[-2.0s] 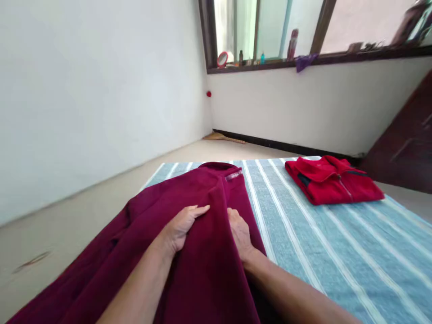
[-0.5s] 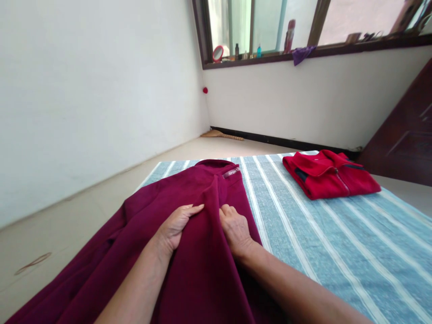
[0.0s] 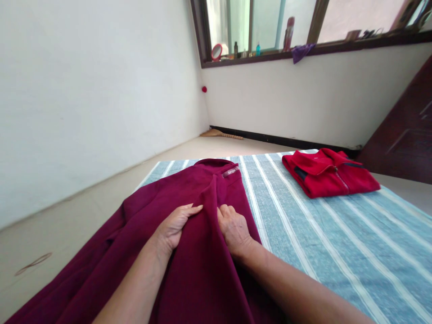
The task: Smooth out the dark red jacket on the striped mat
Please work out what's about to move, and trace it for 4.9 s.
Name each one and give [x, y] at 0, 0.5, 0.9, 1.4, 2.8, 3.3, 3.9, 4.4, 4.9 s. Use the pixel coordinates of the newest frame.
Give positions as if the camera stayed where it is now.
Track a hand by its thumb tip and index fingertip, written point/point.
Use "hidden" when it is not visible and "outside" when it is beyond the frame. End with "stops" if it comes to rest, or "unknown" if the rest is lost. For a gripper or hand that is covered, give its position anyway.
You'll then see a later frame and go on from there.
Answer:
left hand: [207, 211]/[209, 208] [213, 213]/[207, 213] [208, 209]/[200, 217] [205, 210]/[199, 215] [206, 224]/[202, 221] [202, 218]/[206, 214] [205, 227]/[206, 227] [208, 229]/[209, 228] [210, 232]/[209, 232]
right hand: [217, 221]/[215, 220] [216, 221]/[213, 219] [218, 218]/[217, 221] [216, 219]/[216, 221] [215, 232]/[206, 220] [216, 232]/[205, 225] stops

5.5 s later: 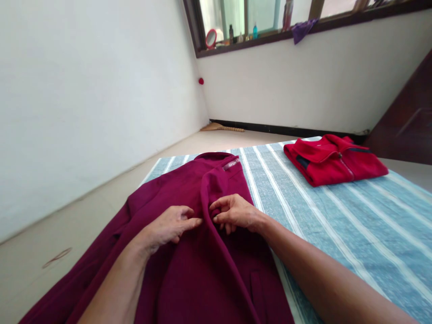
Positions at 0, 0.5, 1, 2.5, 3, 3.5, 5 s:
left hand: [203, 219]/[197, 221] [197, 212]/[197, 207] [184, 198]/[182, 191] [186, 229]/[192, 225] unknown
right hand: [215, 223]/[207, 214] [213, 218]/[214, 207] [209, 228]/[209, 229] [199, 249]/[200, 239] [205, 250]/[200, 235] [201, 226]/[200, 234] [214, 174]/[209, 170]

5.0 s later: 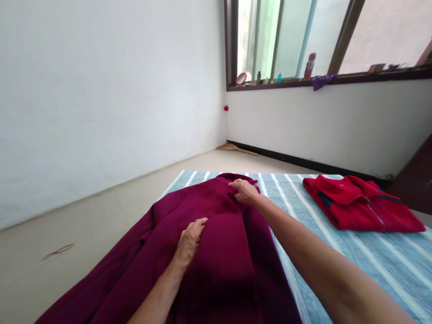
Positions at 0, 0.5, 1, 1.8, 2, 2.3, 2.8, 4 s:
dark red jacket: [197, 256] [197, 253] [197, 249] [197, 244] [196, 244] [196, 245] [198, 245] [196, 249]
right hand: [237, 193]/[233, 189] [230, 194]/[232, 191] [229, 193]/[232, 194] [234, 193]/[231, 193] [234, 193]/[231, 193] [235, 193]/[232, 193] [234, 193]/[231, 193] [227, 203]/[228, 205]

